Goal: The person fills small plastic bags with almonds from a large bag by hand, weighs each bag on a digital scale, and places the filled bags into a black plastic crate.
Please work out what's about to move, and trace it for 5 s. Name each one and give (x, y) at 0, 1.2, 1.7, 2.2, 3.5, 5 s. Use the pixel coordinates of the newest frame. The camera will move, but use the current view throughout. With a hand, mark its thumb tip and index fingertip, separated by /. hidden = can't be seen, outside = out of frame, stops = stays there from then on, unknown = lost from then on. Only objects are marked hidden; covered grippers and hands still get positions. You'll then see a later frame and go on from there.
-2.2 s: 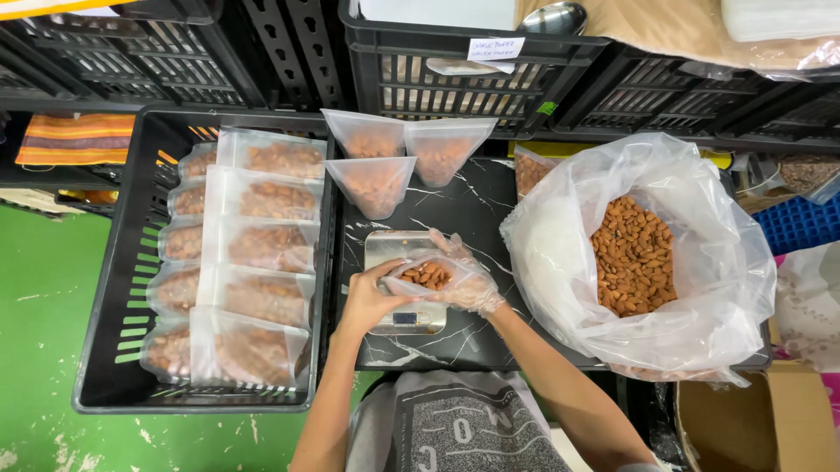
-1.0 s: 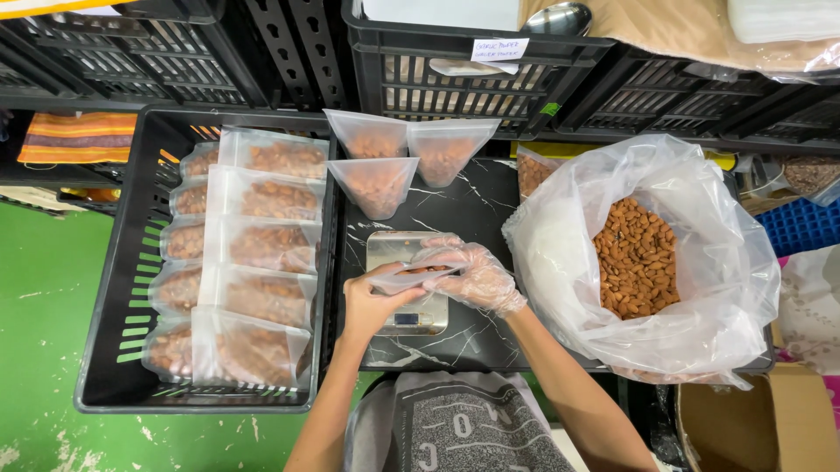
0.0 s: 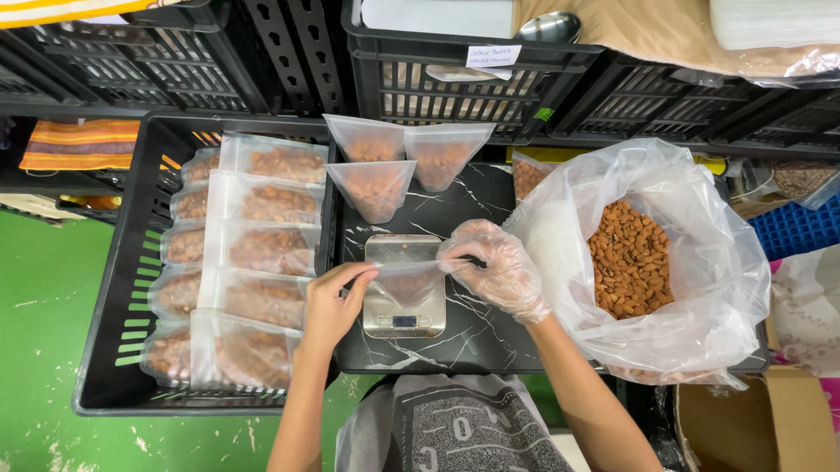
small plastic pouch of almonds: (408, 281) (439, 207) (434, 191) stops
stack of empty plastic pouches: hidden hidden hidden hidden (838, 99) (500, 301)
left hand: (375, 270)/(378, 271) (404, 182)/(413, 188) (424, 185)/(426, 178) (611, 141)/(616, 135) (613, 165)/(639, 161) (468, 282)/(473, 247)
right hand: (442, 266)/(442, 261) (497, 181)/(504, 191) (529, 180)/(526, 168) (676, 152)/(667, 133) (711, 136)/(686, 136) (513, 298)/(529, 265)

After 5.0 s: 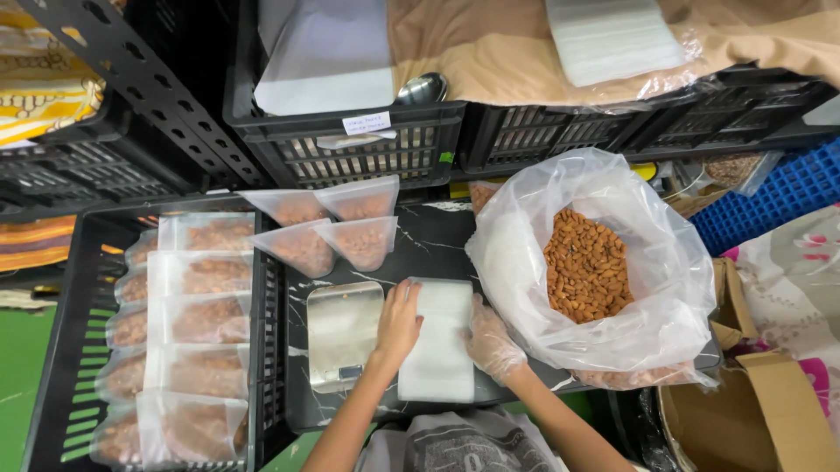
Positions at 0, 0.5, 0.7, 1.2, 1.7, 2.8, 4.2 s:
translucent plastic pouch: hidden hidden hidden (437, 328) (430, 274) (347, 308) (343, 301)
left hand: (420, 320)/(418, 285) (419, 313)/(417, 273) (419, 316)/(418, 273) (431, 297)/(425, 292) (389, 318)/(394, 313) (392, 329)/(384, 323) (379, 335)/(383, 350)
right hand: (464, 330)/(476, 294) (459, 314)/(458, 283) (455, 315)/(453, 281) (446, 295)/(443, 298) (482, 237)/(474, 228) (385, 319)/(358, 306) (384, 326)/(366, 318)

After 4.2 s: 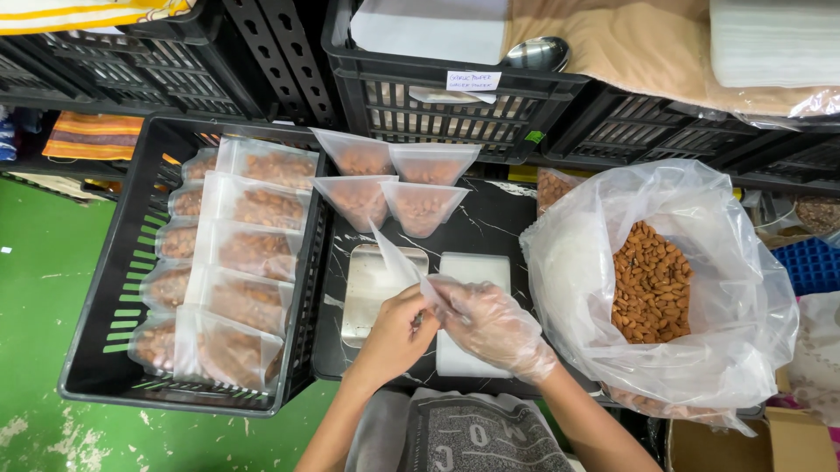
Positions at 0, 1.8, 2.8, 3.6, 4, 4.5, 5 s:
translucent plastic pouch: (404, 266) (174, 441) (293, 348) (333, 374) (353, 379) (359, 329) (448, 343)
left hand: (435, 309)/(436, 326) (260, 426)/(267, 443) (367, 405)/(367, 415) (238, 391)/(243, 394) (263, 388)/(268, 400) (256, 329)/(263, 343) (517, 364)/(534, 286)
right hand: (441, 301)/(422, 288) (295, 384)/(285, 378) (240, 331)/(251, 331) (274, 348)/(258, 370) (299, 395)/(273, 363) (386, 357)/(376, 331) (528, 336)/(518, 325)

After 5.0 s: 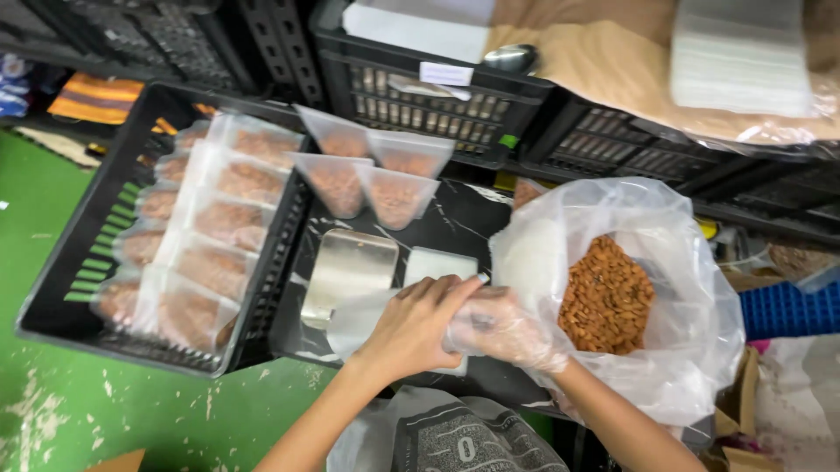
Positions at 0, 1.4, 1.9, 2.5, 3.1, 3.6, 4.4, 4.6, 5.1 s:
translucent plastic pouch: (387, 324) (474, 335) (497, 316) (534, 324) (536, 321) (552, 318) (568, 312) stops
left hand: (455, 355)/(478, 278) (490, 288)/(473, 251) (560, 355)/(541, 263) (581, 360)/(614, 283) (592, 353)/(604, 274) (594, 347)/(605, 270) (589, 347)/(580, 274) stops
right hand: (462, 324)/(456, 313) (541, 294)/(542, 293) (643, 253)/(623, 255) (667, 263)/(644, 259) (684, 262)/(667, 277) (690, 264)/(659, 290) (617, 252)/(613, 262) (573, 299)/(576, 294) (558, 284)/(552, 291)

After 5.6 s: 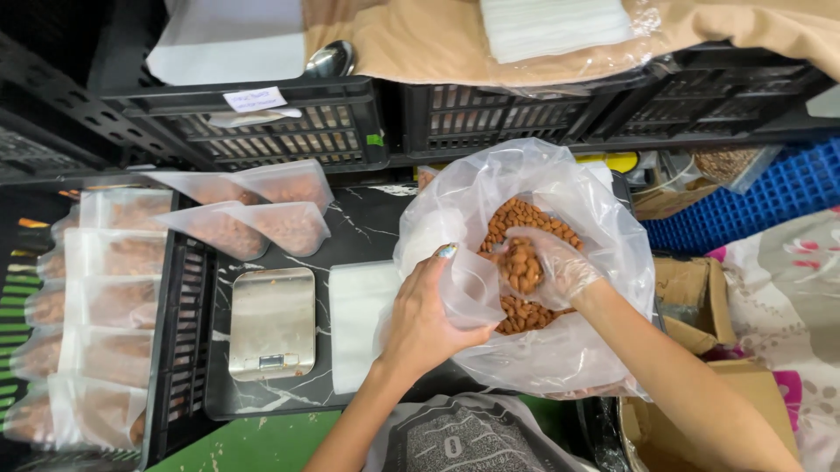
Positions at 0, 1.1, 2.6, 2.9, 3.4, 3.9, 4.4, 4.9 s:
translucent plastic pouch: (459, 296) (473, 289) (466, 285) (457, 290) (350, 303) (144, 383) (109, 398) (233, 298)
left hand: (488, 329)/(448, 252) (506, 319)/(484, 245) (490, 324)/(450, 246) (477, 330)/(433, 251) (391, 320)/(294, 282) (190, 378)/(30, 415) (147, 396)/outside (266, 322)/(179, 285)
right hand: (516, 236)/(505, 248) (578, 209)/(541, 223) (562, 236)/(530, 269) (527, 217)/(512, 210) (344, 272)/(311, 257) (61, 374)/(27, 359) outside (166, 274)/(157, 275)

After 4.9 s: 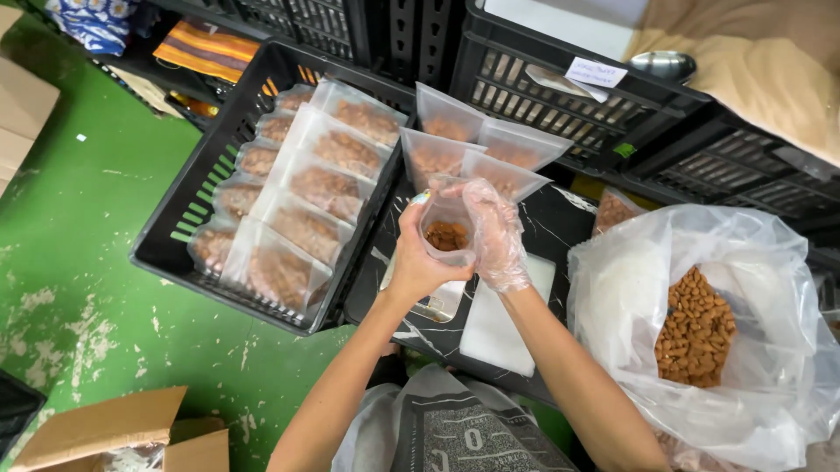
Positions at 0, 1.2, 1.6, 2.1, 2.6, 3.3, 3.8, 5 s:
handful of almonds: hidden hidden hidden hidden (662, 342) (757, 335) (744, 334) (592, 254)
left hand: (479, 265)/(423, 199) (401, 260)/(410, 255) (623, 357)/(595, 310) (662, 342)/(588, 300) (655, 336)/(583, 300) (597, 323)/(557, 305) (536, 311)/(522, 304) (484, 273)/(431, 195)
right hand: (457, 189)/(442, 185) (556, 221)/(536, 192) (708, 293)/(693, 285) (639, 319)/(652, 348) (651, 336)/(639, 317) (765, 309)/(767, 316) (778, 319)/(772, 321) (624, 232)/(613, 225)

